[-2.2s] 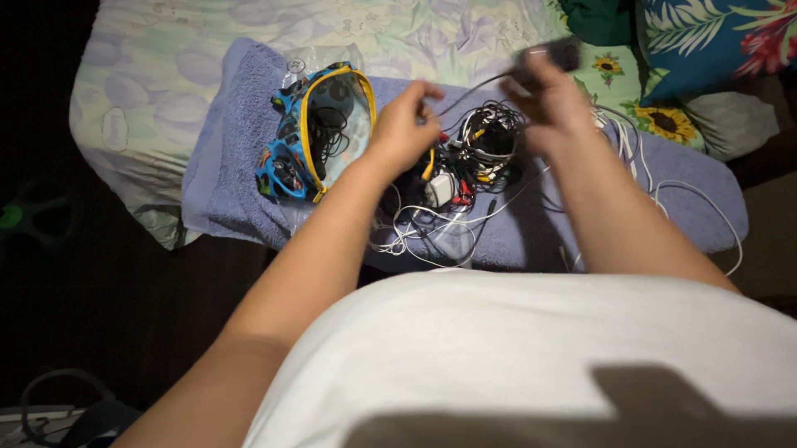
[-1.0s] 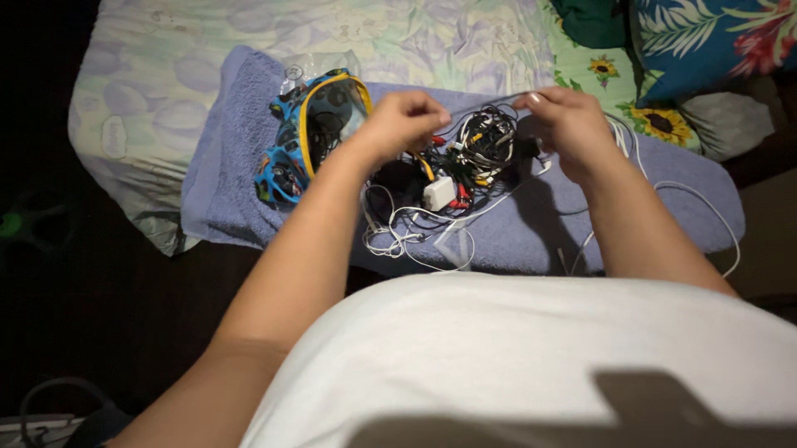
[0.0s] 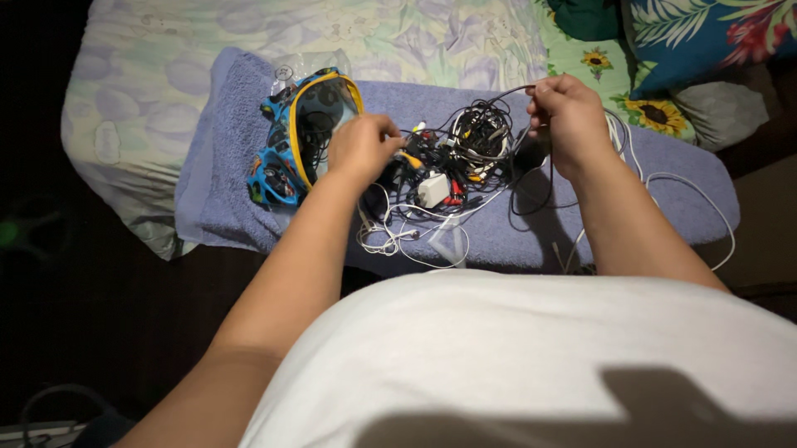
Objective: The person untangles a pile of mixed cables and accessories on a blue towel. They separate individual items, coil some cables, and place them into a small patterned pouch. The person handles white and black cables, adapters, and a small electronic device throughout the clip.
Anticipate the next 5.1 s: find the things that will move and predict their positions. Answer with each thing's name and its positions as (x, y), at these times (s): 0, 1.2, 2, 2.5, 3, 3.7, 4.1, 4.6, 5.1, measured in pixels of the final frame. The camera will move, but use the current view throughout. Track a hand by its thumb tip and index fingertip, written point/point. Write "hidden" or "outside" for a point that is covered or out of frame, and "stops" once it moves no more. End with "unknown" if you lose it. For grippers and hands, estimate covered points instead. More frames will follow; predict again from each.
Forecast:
black wired mouse with cord: (530, 152) (527, 154) (534, 144) (521, 175) (526, 158) (540, 142) (538, 139) (531, 144) (543, 139)
left hand: (400, 146)/(395, 138) (433, 121)/(439, 131) (392, 120)/(396, 123) (454, 109)/(452, 126) (438, 117)/(464, 106) (421, 106)/(435, 96) (463, 138)/(469, 147) (395, 82)/(414, 78) (453, 158)/(453, 190)
right hand: (538, 87)/(532, 91) (549, 97)/(541, 100) (612, 101)/(617, 100) (472, 116)/(469, 103) (511, 110)/(507, 113) (472, 151)/(465, 131) (453, 165)/(453, 154) (450, 175)/(439, 157) (472, 171)/(467, 160)

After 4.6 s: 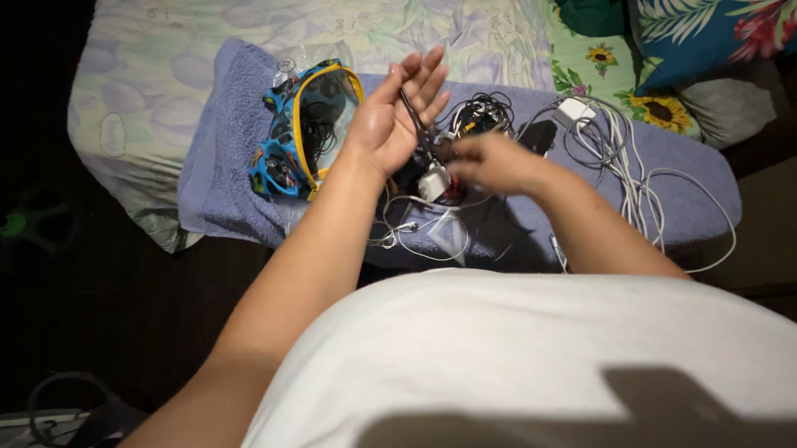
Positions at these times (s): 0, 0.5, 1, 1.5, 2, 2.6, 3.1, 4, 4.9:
black wired mouse with cord: (536, 139) (548, 135) (544, 140) (551, 131) (456, 133) (449, 138) (487, 129) (476, 132) (475, 113)
left hand: (400, 76)/(418, 72) (456, 153)/(456, 186) (436, 84)/(447, 86) (435, 100)/(444, 106) (453, 117)/(457, 104) (447, 132)/(452, 118) (479, 109)/(473, 138) (459, 89)/(454, 119) (463, 76)/(466, 100)
right hand: (453, 170)/(443, 152) (476, 166)/(471, 155) (452, 175)/(444, 164) (476, 132)/(474, 120) (479, 176)/(472, 163) (479, 177)/(468, 165) (496, 114)/(497, 106) (478, 136)/(461, 112) (481, 128)/(474, 122)

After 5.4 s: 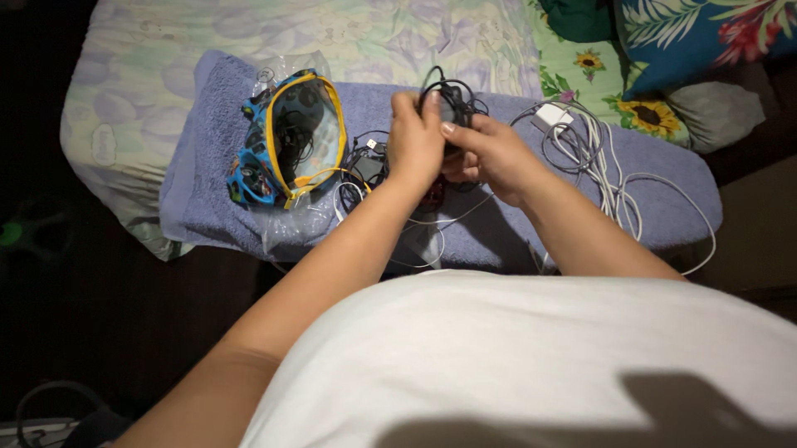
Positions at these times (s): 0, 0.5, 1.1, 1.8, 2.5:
black wired mouse with cord: (448, 116) (442, 131) (387, 150) (340, 139) hidden
blue patterned pouch with yellow zipper: (286, 138) (286, 138) (286, 138) (315, 144) (287, 142)
left hand: (435, 94)/(417, 101) (443, 119)/(435, 103) (368, 118)/(354, 92) (349, 153)/(319, 91) (372, 119)/(367, 94)
right hand: (449, 127)/(445, 132) (456, 116)/(448, 133) (388, 130)/(379, 152) (333, 165)/(352, 130) (415, 136)/(412, 126)

